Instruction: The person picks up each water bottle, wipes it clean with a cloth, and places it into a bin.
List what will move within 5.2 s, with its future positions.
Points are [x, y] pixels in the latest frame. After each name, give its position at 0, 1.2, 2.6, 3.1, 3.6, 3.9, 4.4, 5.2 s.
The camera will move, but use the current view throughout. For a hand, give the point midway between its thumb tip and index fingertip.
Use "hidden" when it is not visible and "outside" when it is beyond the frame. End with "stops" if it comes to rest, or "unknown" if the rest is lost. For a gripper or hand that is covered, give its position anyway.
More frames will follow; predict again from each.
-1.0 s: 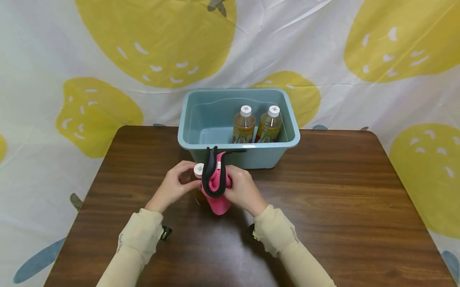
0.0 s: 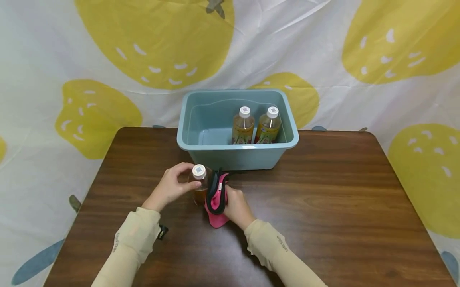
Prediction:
pink cloth with black trim: [217, 199] [215, 196] [216, 195] [219, 199] [222, 191] [220, 183] [213, 180] [219, 202]
right hand: [220, 194] [219, 191] [219, 190] [219, 196] [226, 186] [223, 180] [217, 177] [220, 196]

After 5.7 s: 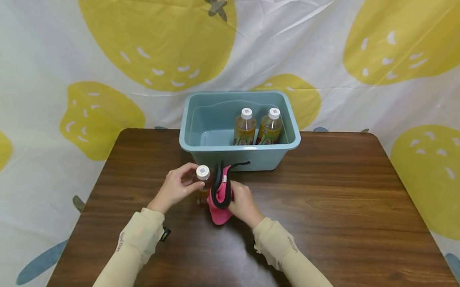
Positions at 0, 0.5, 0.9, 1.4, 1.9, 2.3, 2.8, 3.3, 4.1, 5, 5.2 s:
pink cloth with black trim: [221, 195] [216, 185] [220, 202] [218, 195] [215, 185] [220, 194] [221, 201] [253, 202] [301, 211] [302, 204] [302, 204]
right hand: [224, 190] [221, 182] [222, 197] [225, 190] [222, 182] [223, 193] [223, 197] [256, 201] [303, 207] [300, 200] [300, 200]

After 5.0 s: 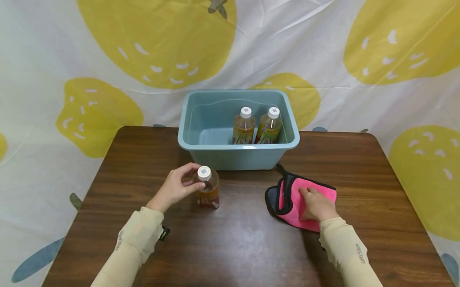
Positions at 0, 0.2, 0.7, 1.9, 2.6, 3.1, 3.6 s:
amber tea bottle with white cap: [208, 189] [208, 189] [208, 189] [209, 188] [208, 184] [203, 133] [214, 105]
left hand: [209, 176] [209, 176] [209, 176] [211, 176] [209, 166] [202, 116] [216, 90]
right hand: [298, 200] [299, 200] [299, 178] [285, 146] stops

